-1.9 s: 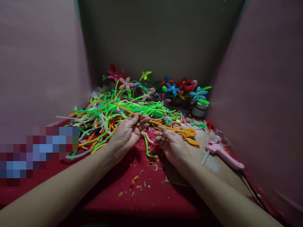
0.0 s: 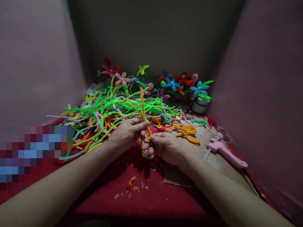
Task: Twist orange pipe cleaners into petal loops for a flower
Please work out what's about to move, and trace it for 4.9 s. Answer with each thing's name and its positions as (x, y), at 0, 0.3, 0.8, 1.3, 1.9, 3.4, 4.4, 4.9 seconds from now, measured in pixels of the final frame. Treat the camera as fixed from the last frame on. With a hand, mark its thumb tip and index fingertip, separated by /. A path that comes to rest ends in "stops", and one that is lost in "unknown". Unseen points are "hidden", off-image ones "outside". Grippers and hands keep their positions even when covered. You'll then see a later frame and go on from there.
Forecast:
orange pipe cleaner: (144, 118) (146, 117) (144, 118) (146, 117) (152, 125) (149, 125) (159, 135) (142, 145)
left hand: (151, 125)/(149, 128) (152, 124)/(153, 126) (151, 124)/(152, 124) (152, 125)/(153, 124) (156, 130)/(154, 132) (159, 132)/(155, 136) (152, 138)/(151, 142) (150, 140)/(144, 146)
right hand: (150, 138)/(145, 141) (150, 137)/(148, 142) (149, 135)/(147, 140) (149, 135)/(150, 139) (151, 134)/(150, 140) (153, 136)/(151, 139) (151, 142)/(156, 146) (152, 144)/(153, 149)

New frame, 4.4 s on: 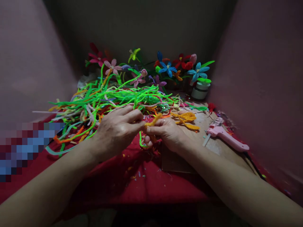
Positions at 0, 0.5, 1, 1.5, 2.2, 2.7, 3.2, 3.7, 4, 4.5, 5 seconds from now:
orange pipe cleaner: (152, 123) (135, 135) (130, 132) (146, 114) (147, 127) (143, 129) (141, 141) (150, 138) (155, 145) (148, 142) (145, 143)
left hand: (144, 127)/(144, 131) (143, 129)/(136, 136) (144, 126)/(146, 126) (144, 119)/(139, 127) (136, 127)/(139, 132) (140, 125)/(139, 131) (145, 123)/(141, 131) (147, 124)/(146, 128) (147, 123)/(146, 129) (147, 120)/(139, 129) (150, 123)/(145, 129)
right hand: (144, 131)/(150, 135) (146, 133)/(147, 138) (146, 125)/(145, 130) (141, 129)/(142, 134) (144, 131)/(143, 139) (141, 132)/(146, 143) (141, 128)/(141, 134) (140, 128)/(142, 136) (142, 132)/(144, 140) (139, 132)/(144, 140) (141, 131)/(144, 136)

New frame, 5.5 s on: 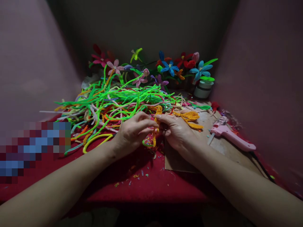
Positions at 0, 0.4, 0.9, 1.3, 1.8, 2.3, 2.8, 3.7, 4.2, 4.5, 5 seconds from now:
orange pipe cleaner: (156, 124) (156, 118) (154, 119) (150, 122) (150, 121) (155, 118) (153, 118) (154, 120) (154, 120) stops
left hand: (153, 129)/(158, 127) (154, 132)/(162, 134) (148, 126)/(152, 125) (147, 131)/(146, 135) (145, 132)/(146, 136) (150, 123)/(146, 127) (152, 128)/(145, 133) (152, 129)/(150, 128) (149, 126)/(151, 128) (146, 128)/(153, 123) (150, 137)/(151, 141)
right hand: (157, 116)/(160, 120) (155, 119)/(157, 121) (156, 126)/(159, 130) (153, 127)/(151, 132) (152, 127)/(150, 132) (155, 122)/(157, 126) (153, 122)/(153, 123) (151, 123)/(151, 124) (152, 123)/(152, 124) (153, 123)/(153, 125) (151, 121)/(153, 123)

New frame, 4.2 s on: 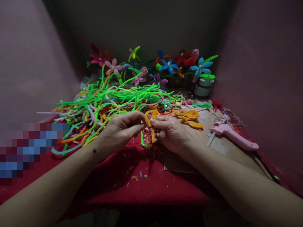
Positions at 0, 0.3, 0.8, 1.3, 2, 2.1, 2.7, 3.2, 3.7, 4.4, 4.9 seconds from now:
orange pipe cleaner: (151, 120) (152, 120) (151, 122) (152, 125) (155, 124) (156, 123) (153, 125) (147, 115) (146, 113) (149, 115) (147, 115)
left hand: (147, 126)/(149, 127) (145, 128)/(152, 122) (148, 137)/(150, 141) (155, 137)/(151, 144) (154, 131)/(151, 140) (153, 131)/(152, 140) (154, 127)/(150, 135) (147, 120)/(143, 127) (146, 122)/(141, 126) (149, 123)/(143, 127) (148, 124)/(142, 128)
right hand: (150, 123)/(150, 124) (151, 122)/(151, 125) (149, 121)/(151, 123) (149, 117)/(153, 121) (155, 115)/(163, 117) (156, 115)/(162, 117) (153, 116)/(155, 118) (149, 118)/(151, 123) (146, 122)/(151, 123) (152, 123)/(152, 126) (145, 123)/(150, 126)

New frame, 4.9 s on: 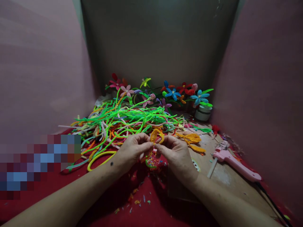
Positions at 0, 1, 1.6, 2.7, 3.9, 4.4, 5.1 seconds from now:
orange pipe cleaner: (156, 137) (158, 138) (154, 135) (154, 140) (156, 148) (157, 145) (157, 145)
left hand: (156, 144)/(150, 148) (155, 145)/(157, 141) (153, 143)/(154, 141) (154, 139)/(154, 144) (153, 145)/(151, 150) (158, 149)/(155, 153) (156, 144)/(156, 143)
right hand: (154, 144)/(158, 147) (155, 144)/(157, 150) (157, 141)/(156, 152) (158, 139)/(157, 146) (157, 141)/(158, 143) (158, 139)/(157, 147) (156, 142)/(156, 147)

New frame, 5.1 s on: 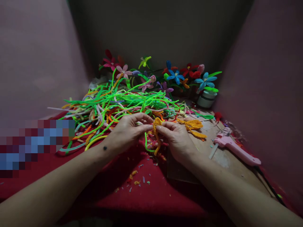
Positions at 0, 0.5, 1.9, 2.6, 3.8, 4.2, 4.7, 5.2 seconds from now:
orange pipe cleaner: (157, 129) (151, 130) (153, 149) (153, 139) (156, 133) (155, 134) (153, 137) (153, 145)
left hand: (156, 128)/(155, 127) (153, 125)/(150, 129) (151, 130)/(149, 135) (158, 130)/(154, 134) (155, 124)/(153, 128) (155, 126)/(153, 129) (155, 127)/(155, 129) (155, 129)/(153, 134)
right hand: (155, 127)/(156, 132) (150, 132)/(152, 141) (146, 144)/(151, 151) (149, 139)/(152, 144) (152, 133)/(153, 137) (153, 135)/(152, 137) (150, 137)/(153, 142) (148, 138)/(153, 146)

